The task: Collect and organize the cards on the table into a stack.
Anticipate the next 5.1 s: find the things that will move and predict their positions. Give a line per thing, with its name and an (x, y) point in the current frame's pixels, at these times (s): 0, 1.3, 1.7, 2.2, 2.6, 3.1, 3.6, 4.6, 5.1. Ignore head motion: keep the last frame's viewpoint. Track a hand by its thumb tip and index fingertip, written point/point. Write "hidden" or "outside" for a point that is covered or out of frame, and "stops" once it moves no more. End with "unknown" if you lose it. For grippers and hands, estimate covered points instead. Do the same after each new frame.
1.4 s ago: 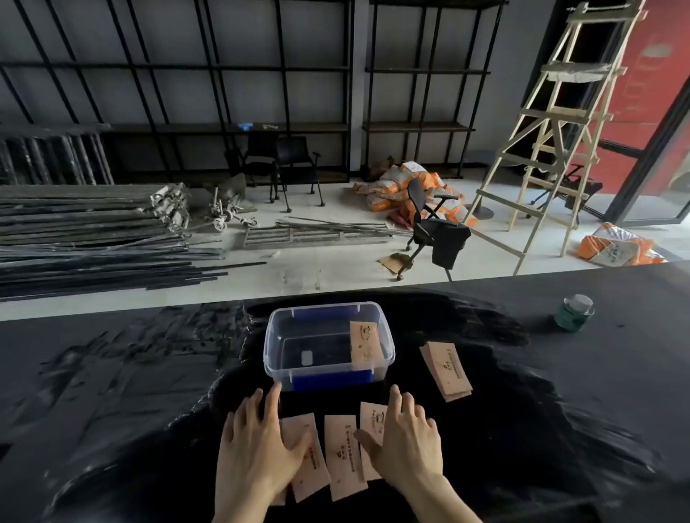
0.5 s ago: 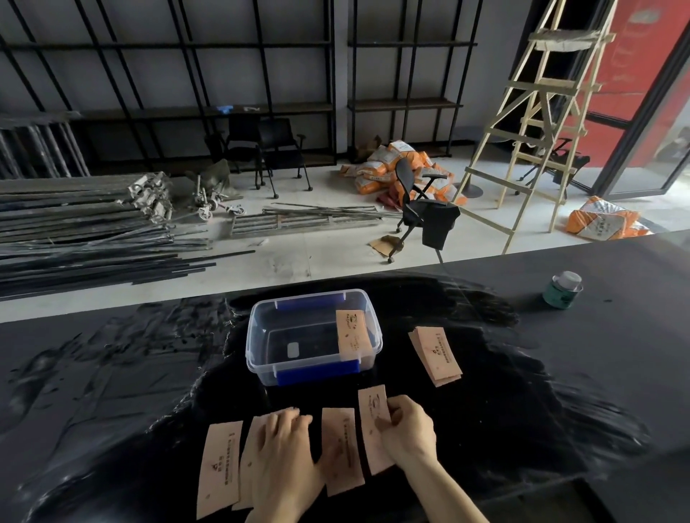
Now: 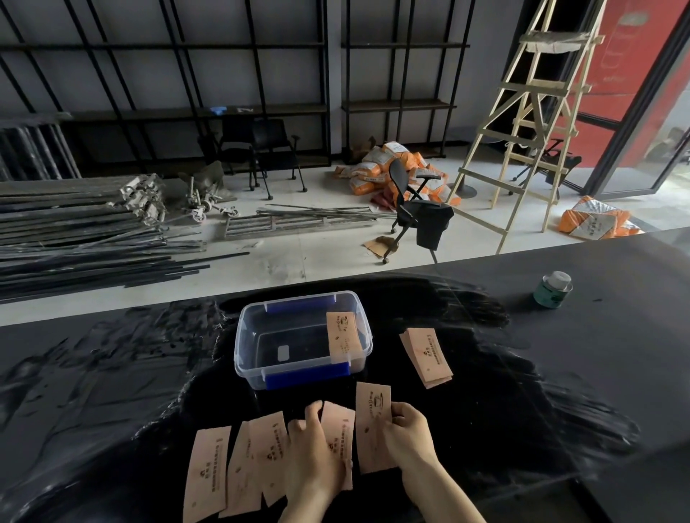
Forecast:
stack of brown cards: (375, 427) (332, 436) (319, 427) (330, 429) (330, 433) (319, 437) (314, 435) (294, 430) (313, 423)
brown printed card: (207, 472) (207, 472) (207, 472) (207, 472) (207, 472) (207, 472) (193, 482) (266, 431) hidden
left hand: (340, 452)/(319, 399) (285, 460)/(258, 426) (287, 426)/(280, 407) (264, 440)/(246, 410) (262, 446)/(249, 414) (279, 413)/(279, 406) (252, 420)/(239, 400) (246, 421)/(245, 405) (315, 419)/(297, 396)
right hand: (382, 419)/(380, 408) (339, 425)/(337, 420) (325, 425)/(320, 422) (337, 428)/(331, 426) (337, 429)/(332, 427) (329, 430)/(323, 428) (322, 430)/(315, 430) (309, 425)/(304, 421) (321, 416)/(310, 420)

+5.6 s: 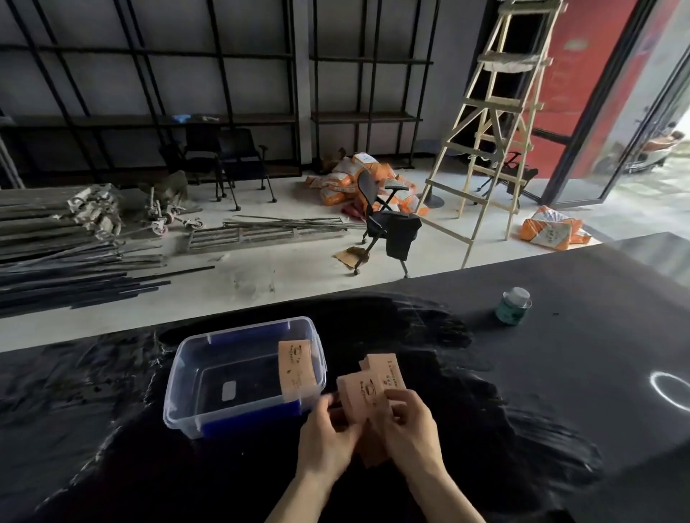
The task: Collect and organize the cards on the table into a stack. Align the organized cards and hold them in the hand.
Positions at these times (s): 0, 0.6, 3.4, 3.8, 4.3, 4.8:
stack of brown cards: (364, 415) (385, 385) (325, 447) (304, 466) (292, 468) (279, 478)
left hand: (365, 420)/(333, 392) (381, 381)/(352, 373) (318, 474)/(316, 423) (291, 495)/(306, 434) (248, 438)/(266, 431) (235, 452)/(251, 443)
right hand: (380, 404)/(380, 396) (396, 375)/(407, 362) (384, 399)/(341, 411) (329, 417)/(325, 437) (326, 415)/(315, 446) (318, 426)/(302, 457)

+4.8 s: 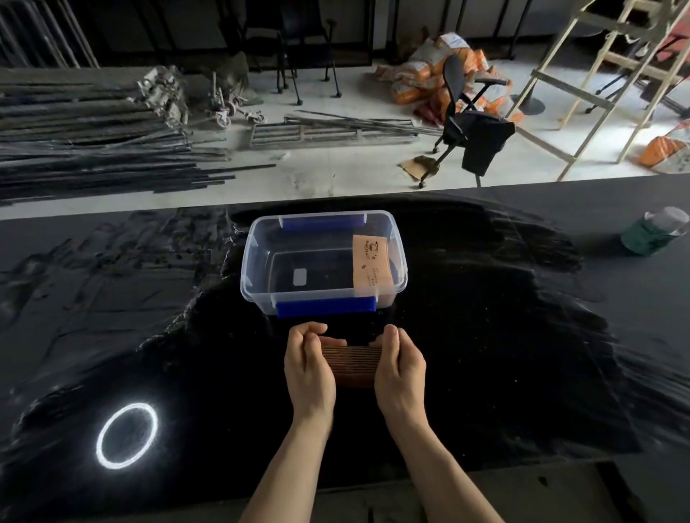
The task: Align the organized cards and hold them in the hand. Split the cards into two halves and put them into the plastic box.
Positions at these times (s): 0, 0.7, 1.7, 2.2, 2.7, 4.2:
stack of brown cards: (351, 364) (353, 367) (279, 279) (318, 291) (341, 328) (346, 333)
clear plastic box with blue latches: (323, 263) (323, 263) (323, 262) (328, 316) (326, 327) (321, 328)
left hand: (309, 334)/(325, 329) (361, 390)/(364, 328) (290, 291)/(282, 279) (331, 299)/(309, 290) (354, 333)/(340, 327) (326, 342)/(331, 323)
right hand: (395, 325)/(376, 350) (404, 315)/(370, 346) (343, 298)/(337, 291) (350, 359)/(339, 356) (354, 384)/(344, 384) (381, 333)/(379, 310)

